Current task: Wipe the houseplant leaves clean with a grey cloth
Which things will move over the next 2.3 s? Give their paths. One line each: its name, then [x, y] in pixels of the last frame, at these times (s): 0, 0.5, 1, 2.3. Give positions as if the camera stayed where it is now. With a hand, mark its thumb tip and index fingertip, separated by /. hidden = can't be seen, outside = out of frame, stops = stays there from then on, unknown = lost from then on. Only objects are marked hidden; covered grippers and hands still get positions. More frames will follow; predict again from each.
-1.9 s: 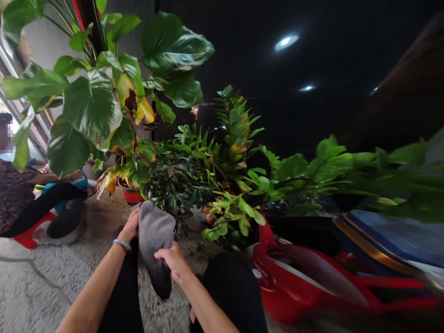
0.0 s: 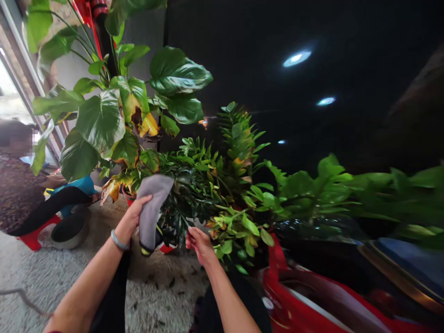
grey cloth: [153, 209] [154, 202] [156, 193] [183, 187]

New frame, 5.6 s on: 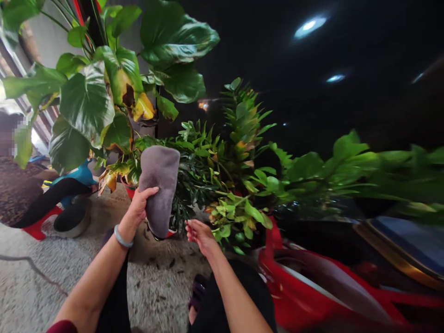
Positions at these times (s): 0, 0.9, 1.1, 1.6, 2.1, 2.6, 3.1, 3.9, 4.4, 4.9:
grey cloth: hidden [164, 237] [173, 207] [167, 240] [174, 224] [188, 186] [165, 214] [151, 182] [153, 223] [154, 261]

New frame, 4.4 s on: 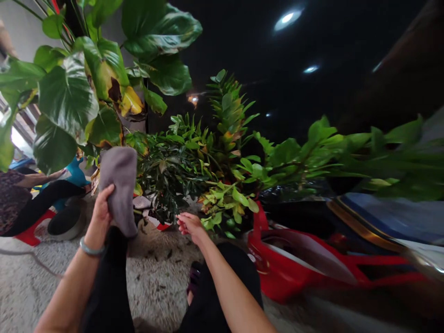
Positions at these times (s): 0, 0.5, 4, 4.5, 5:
grey cloth: [148, 218] [152, 255] [152, 260] [149, 227] [143, 201]
right hand: [175, 215]/[178, 217] [176, 218]/[176, 222] [152, 247]/[155, 228] [144, 215]/[149, 200] [219, 209]/[218, 208]

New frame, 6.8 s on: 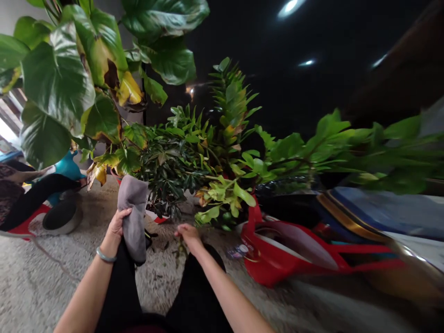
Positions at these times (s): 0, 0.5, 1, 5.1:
grey cloth: [134, 217] [121, 220] [123, 219] [175, 190]
left hand: [133, 211]/[131, 206] [119, 213]/[117, 211] [121, 213]/[119, 210] [147, 197]/[147, 188]

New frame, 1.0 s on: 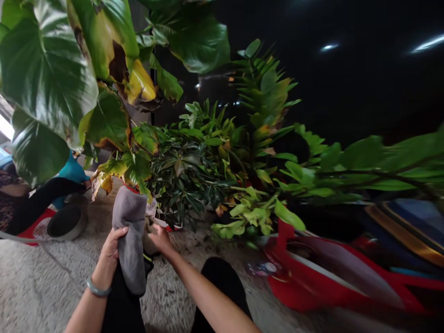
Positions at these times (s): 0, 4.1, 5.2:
grey cloth: [131, 238] [202, 217] [181, 277]
left hand: [129, 231]/[126, 226] [158, 210]/[157, 198] [157, 210]/[157, 198]
right hand: [148, 232]/[150, 225] [196, 211]/[204, 198] [187, 242]/[187, 235]

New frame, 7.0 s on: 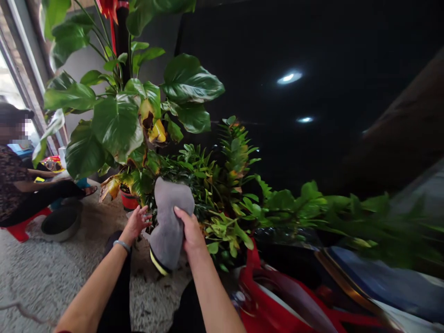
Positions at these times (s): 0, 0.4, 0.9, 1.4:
grey cloth: [170, 224] [158, 265] [149, 223] [145, 204]
right hand: [172, 209]/[171, 209] [156, 234]/[158, 235] [145, 193]/[147, 193] [142, 181]/[145, 181]

